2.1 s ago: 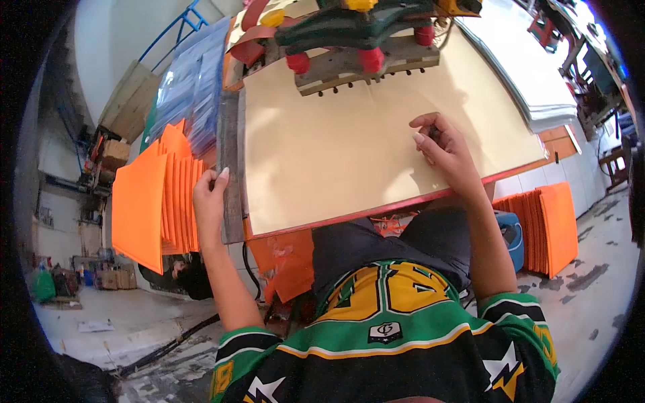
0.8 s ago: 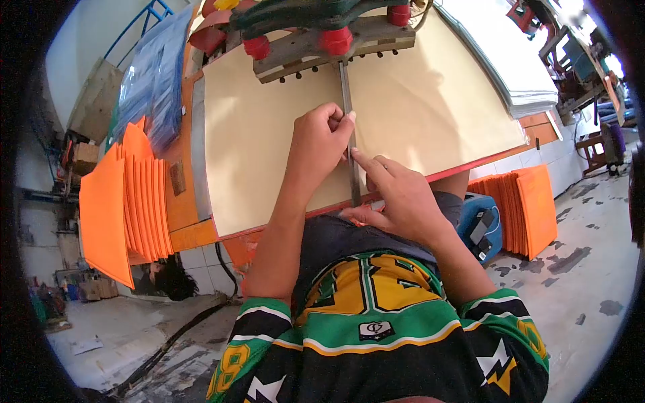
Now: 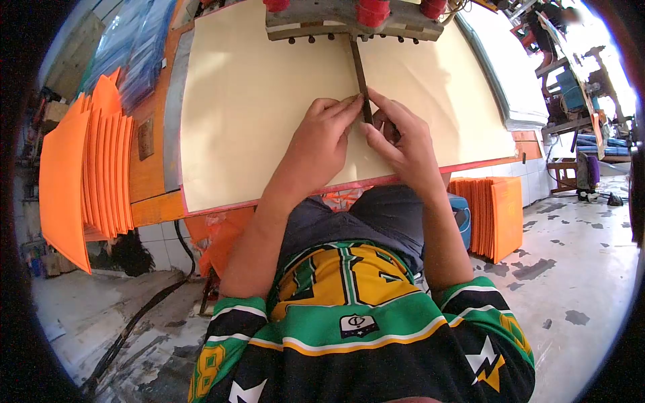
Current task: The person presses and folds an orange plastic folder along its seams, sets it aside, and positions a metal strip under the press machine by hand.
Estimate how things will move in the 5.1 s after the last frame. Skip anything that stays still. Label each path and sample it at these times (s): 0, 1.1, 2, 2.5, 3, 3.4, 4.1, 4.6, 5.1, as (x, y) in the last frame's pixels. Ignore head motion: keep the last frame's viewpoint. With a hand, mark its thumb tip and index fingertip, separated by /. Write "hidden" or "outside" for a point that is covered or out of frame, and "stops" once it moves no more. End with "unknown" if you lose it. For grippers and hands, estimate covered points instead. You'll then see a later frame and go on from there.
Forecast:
long metal strip: (360, 73) (363, 73) (366, 74) (368, 86) (368, 85) (365, 82) (362, 85) stops
left hand: (347, 127)/(361, 98) (350, 131)/(364, 99) (346, 134)/(363, 98) (341, 133)/(357, 100) (353, 140)/(368, 109) (353, 142)/(364, 109) (357, 147)/(361, 111) (363, 204)/(364, 162) (374, 191)/(367, 148)
right hand: (367, 130)/(370, 94) (369, 127)/(374, 93) (375, 125)/(379, 94) (407, 115)/(399, 112) (378, 135)/(380, 121) (375, 134)/(378, 121) (383, 129)/(384, 113) (404, 120)/(406, 103) (405, 122)/(409, 93)

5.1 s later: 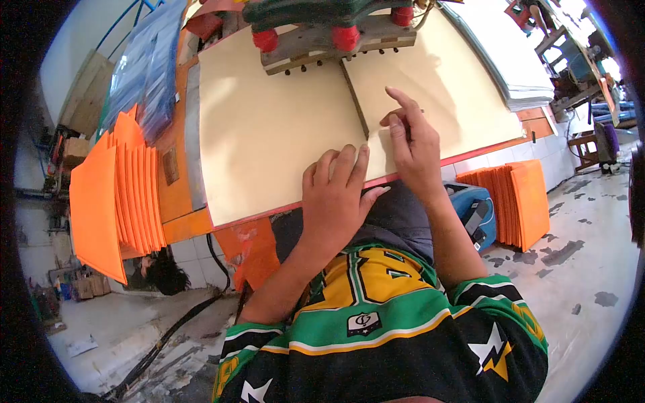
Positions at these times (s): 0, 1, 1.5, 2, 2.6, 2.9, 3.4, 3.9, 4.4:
small black hex key: (421, 111) (351, 60) stops
left hand: (378, 190)/(365, 150) (384, 141)/(357, 133) (379, 136)/(354, 132) stops
right hand: (396, 121)/(394, 92) (357, 55)/(355, 59) stops

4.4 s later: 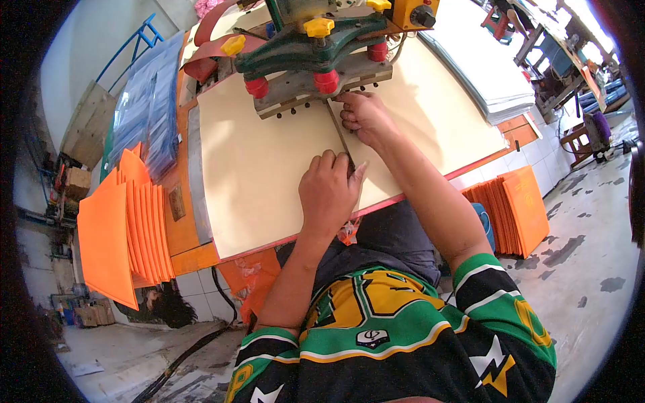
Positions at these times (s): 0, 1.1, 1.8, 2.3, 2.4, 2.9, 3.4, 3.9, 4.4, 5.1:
small black hex key: (334, 98) (333, 99) (345, 129) (364, 143) (361, 142) (360, 125) (359, 121) (348, 96) stops
left hand: (365, 168)/(342, 168) (365, 168)/(343, 166) (359, 163)/(342, 179) (341, 160)/(336, 177) (359, 166)/(344, 180) stops
right hand: (339, 95)/(339, 99) (336, 97)/(337, 102) (334, 96)/(338, 101) (345, 112)/(351, 119) (346, 110)/(346, 116) (356, 97)/(351, 95) (353, 94)/(353, 101) (347, 95)/(361, 100) (357, 102)/(358, 98) (353, 101)/(350, 106)

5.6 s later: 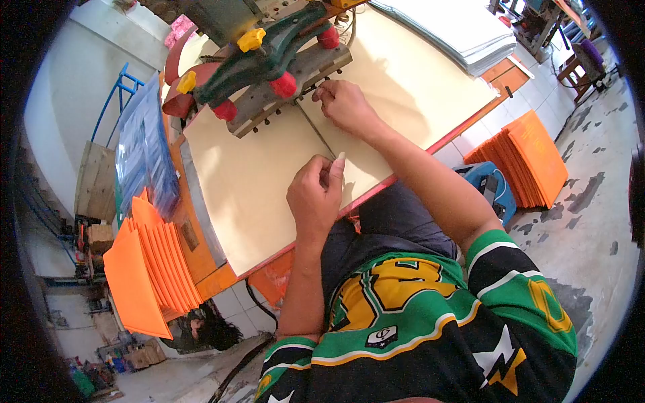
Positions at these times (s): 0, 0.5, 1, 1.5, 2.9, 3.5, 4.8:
small black hex key: (315, 89) (327, 109) (323, 84) (317, 87) (314, 88) (313, 95) (318, 88)

